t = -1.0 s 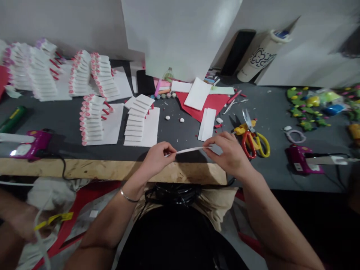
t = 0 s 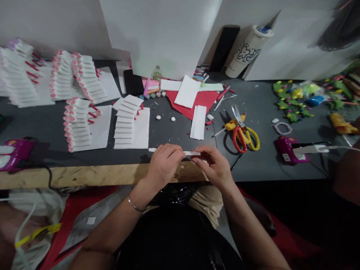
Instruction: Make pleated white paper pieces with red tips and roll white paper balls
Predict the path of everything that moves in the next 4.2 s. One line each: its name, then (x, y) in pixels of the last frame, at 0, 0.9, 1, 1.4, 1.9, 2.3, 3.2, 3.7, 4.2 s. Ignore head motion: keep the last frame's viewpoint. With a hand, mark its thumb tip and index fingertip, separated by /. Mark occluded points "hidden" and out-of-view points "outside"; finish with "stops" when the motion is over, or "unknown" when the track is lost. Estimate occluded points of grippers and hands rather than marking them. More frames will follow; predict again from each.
narrow white paper strip: (187, 153) (190, 157) (191, 158) (194, 159) (195, 162) (192, 162) (192, 166) (192, 167) (189, 167)
left hand: (183, 155)/(184, 158) (188, 157)/(192, 153) (191, 158)/(194, 156) (191, 158)/(194, 160) (194, 161)/(194, 161) (192, 163)/(192, 163) (192, 167)/(193, 166) (191, 167)/(191, 167) (187, 166)/(189, 169)
right hand: (193, 159)/(194, 153) (195, 160)/(199, 156) (195, 160)/(200, 155) (196, 161)/(197, 159) (196, 162)/(196, 163) (195, 164)/(194, 165) (197, 167)/(193, 168) (195, 168)/(194, 171) (192, 167)/(192, 170)

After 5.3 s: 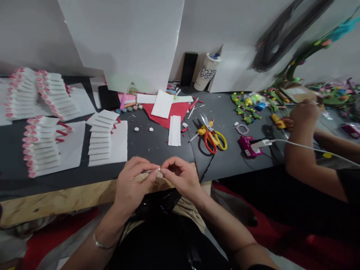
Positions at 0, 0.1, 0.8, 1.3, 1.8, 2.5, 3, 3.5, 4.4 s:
narrow white paper strip: (158, 170) (157, 167) (163, 166) (163, 178) (164, 182) (160, 178) (160, 177) (156, 171) (161, 175)
left hand: (157, 170)/(159, 171) (156, 167)/(158, 168) (158, 168)/(160, 166) (157, 178)/(160, 180) (161, 182)/(160, 185) (156, 177)/(160, 177) (156, 177)/(161, 176) (155, 173)/(156, 175) (157, 178)/(159, 179)
right hand: (159, 171)/(162, 171) (161, 169)/(160, 170) (168, 165)/(166, 170) (162, 179)/(164, 180) (164, 183)/(165, 183) (158, 180)/(163, 181) (159, 178)/(164, 180) (158, 174)/(159, 172) (163, 175)/(164, 177)

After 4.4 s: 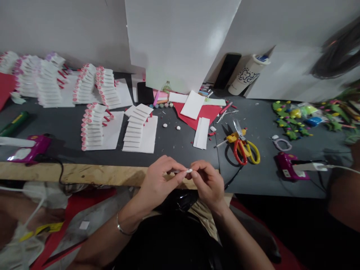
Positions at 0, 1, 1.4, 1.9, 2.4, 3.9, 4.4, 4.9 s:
narrow white paper strip: (189, 170) (184, 171) (183, 168) (186, 169) (185, 177) (186, 171) (186, 182) (182, 174)
left hand: (185, 172)/(187, 174) (183, 170)/(184, 171) (181, 168)/(184, 168) (182, 171)/(184, 172) (184, 177)/(188, 176) (182, 172)/(184, 173) (185, 181)/(190, 179) (182, 174)/(182, 174)
right hand: (190, 171)/(190, 173) (185, 170)/(184, 170) (184, 171)/(184, 170) (187, 171)/(188, 172) (186, 176)/(185, 181) (186, 173)/(188, 174) (188, 182)/(184, 185) (184, 177)/(185, 175)

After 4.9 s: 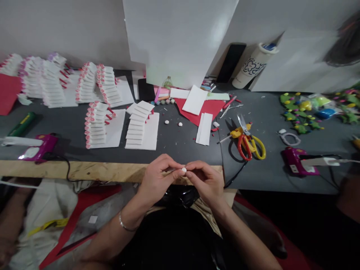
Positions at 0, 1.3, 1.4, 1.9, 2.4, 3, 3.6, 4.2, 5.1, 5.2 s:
narrow white paper strip: (184, 170) (186, 176) (185, 172) (183, 164) (185, 164) (189, 163) (188, 160) (186, 160) (188, 155) (187, 155)
left hand: (184, 169)/(184, 170) (184, 175)/(191, 174) (183, 171)/(188, 171) (184, 164)/(184, 167) (186, 166)/(185, 168) (186, 166)/(187, 165) (188, 160)/(186, 162) (185, 160)/(187, 161) (187, 157)/(188, 157) (187, 156)/(188, 157)
right hand: (186, 173)/(187, 171) (187, 177)/(185, 178) (185, 173)/(184, 176) (187, 168)/(180, 161) (187, 166)/(182, 164) (191, 164)/(190, 166) (187, 163)/(191, 164) (187, 163)/(185, 161) (187, 159)/(193, 162) (186, 160)/(192, 159)

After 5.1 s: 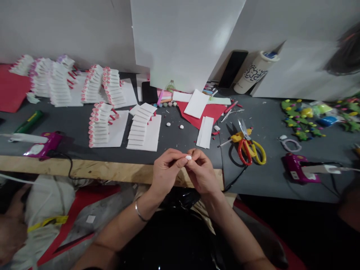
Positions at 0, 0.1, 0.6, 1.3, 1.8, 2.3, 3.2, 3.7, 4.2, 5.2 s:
narrow white paper strip: (188, 157) (188, 157) (186, 158) (189, 158) (188, 158) (190, 156) (188, 160) (191, 164) (189, 165) (187, 163)
left hand: (187, 159)/(189, 159) (187, 158)/(189, 159) (186, 158)/(188, 157) (188, 158)/(189, 156) (185, 159)/(190, 155) (187, 158)/(187, 158) (184, 157)/(188, 159) (189, 162)/(189, 165) (188, 163)/(192, 165) (180, 161)/(186, 162)
right hand: (187, 161)/(193, 164) (186, 162)/(192, 161) (188, 161)/(186, 160) (188, 159)/(190, 161) (187, 161)/(187, 159) (190, 157)/(190, 159) (192, 162)/(188, 161) (196, 165)/(192, 164) (190, 164)/(189, 165) (190, 166)/(190, 165)

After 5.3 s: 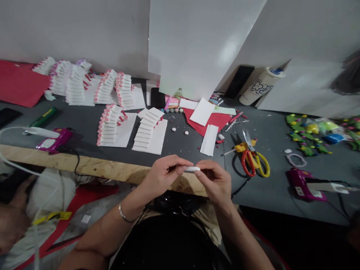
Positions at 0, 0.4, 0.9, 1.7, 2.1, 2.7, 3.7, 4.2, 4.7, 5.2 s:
narrow white paper strip: (192, 169) (195, 169) (196, 165) (192, 163) (193, 167) (189, 161) (193, 164) (193, 163) (193, 163) (192, 170)
right hand: (195, 171)/(194, 170) (194, 172)/(194, 172) (195, 168)/(195, 168) (189, 168)/(191, 165) (194, 170)/(193, 171) (187, 165)/(189, 164) (191, 165)/(193, 165) (191, 166)/(191, 167) (194, 164)/(193, 165) (193, 168)/(187, 172)

